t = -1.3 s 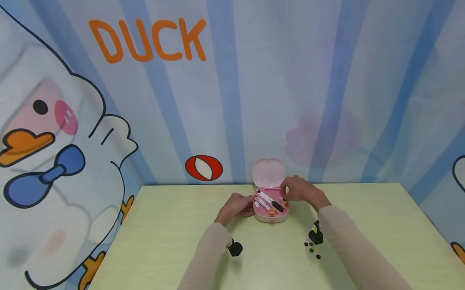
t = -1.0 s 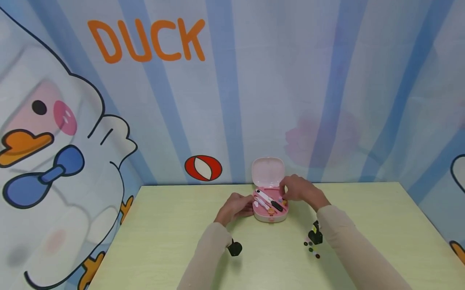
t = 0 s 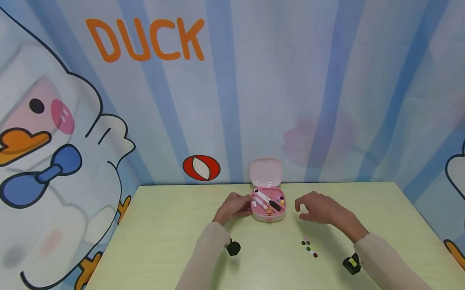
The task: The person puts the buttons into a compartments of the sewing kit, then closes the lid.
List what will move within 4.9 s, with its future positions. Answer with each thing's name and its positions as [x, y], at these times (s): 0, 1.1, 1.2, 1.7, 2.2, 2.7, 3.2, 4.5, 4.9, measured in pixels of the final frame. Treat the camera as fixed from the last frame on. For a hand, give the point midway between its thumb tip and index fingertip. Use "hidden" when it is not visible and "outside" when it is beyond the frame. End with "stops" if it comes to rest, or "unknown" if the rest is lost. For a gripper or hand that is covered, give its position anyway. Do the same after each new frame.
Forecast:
pink button: [305, 238] [304, 238] [304, 238] [304, 237] [303, 229] [295, 210] [287, 201] [280, 195] [278, 197]
right hand: [293, 210] [296, 233] [296, 234] [297, 232] [296, 223] [289, 205] [281, 197] [274, 192] [282, 193]

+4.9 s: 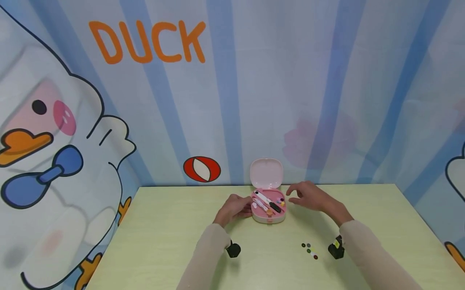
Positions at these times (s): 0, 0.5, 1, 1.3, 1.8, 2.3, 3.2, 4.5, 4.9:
black button: [303, 245] [303, 245] [303, 245] [303, 246] [302, 246] [296, 239] [284, 208] [276, 198] [276, 199]
right hand: [283, 194] [290, 212] [295, 234] [293, 237] [294, 238] [290, 230] [279, 204] [271, 194] [271, 193]

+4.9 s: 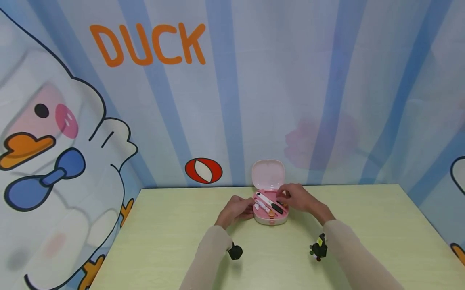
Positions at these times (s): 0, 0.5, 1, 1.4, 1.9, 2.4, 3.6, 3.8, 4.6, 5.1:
right hand: [273, 194] [281, 197] [295, 216] [303, 235] [306, 241] [303, 244] [308, 244] [308, 244] [296, 218] [286, 202]

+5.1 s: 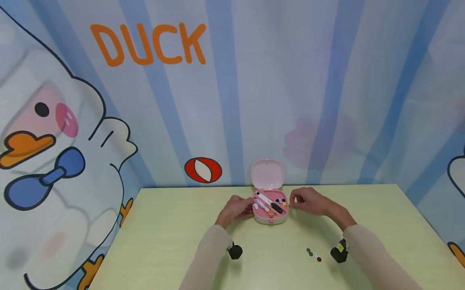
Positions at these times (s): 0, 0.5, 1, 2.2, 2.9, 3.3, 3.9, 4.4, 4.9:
gray button: [308, 250] [308, 250] [308, 250] [308, 250] [308, 250] [308, 250] [309, 248] [305, 240] [294, 216]
right hand: [285, 201] [280, 195] [277, 193] [293, 205] [300, 238] [301, 243] [302, 244] [299, 233] [288, 211]

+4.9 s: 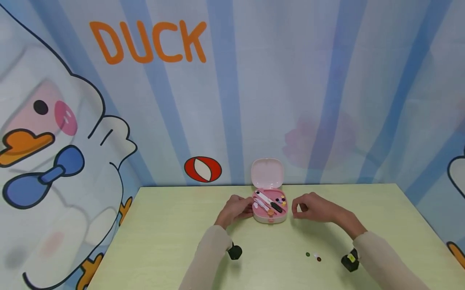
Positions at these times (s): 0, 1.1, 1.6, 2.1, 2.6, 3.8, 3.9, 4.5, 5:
gray button: [294, 215] [276, 196] stops
right hand: [288, 211] [271, 192] [270, 191] [279, 190] [294, 212] [309, 250] [308, 250] [305, 252] [306, 253]

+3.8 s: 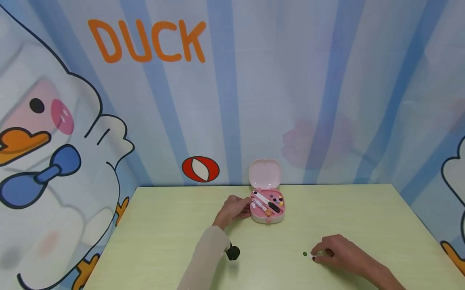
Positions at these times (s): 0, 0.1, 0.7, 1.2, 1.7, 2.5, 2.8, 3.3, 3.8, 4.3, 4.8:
dark red button: [314, 259] [314, 259] [311, 259] [311, 258] [308, 245] [287, 203] [282, 198] [276, 195] stops
right hand: [306, 249] [305, 249] [302, 251] [303, 252] [301, 237] [281, 199] [276, 195] [272, 191] [271, 189] [282, 198] [294, 229]

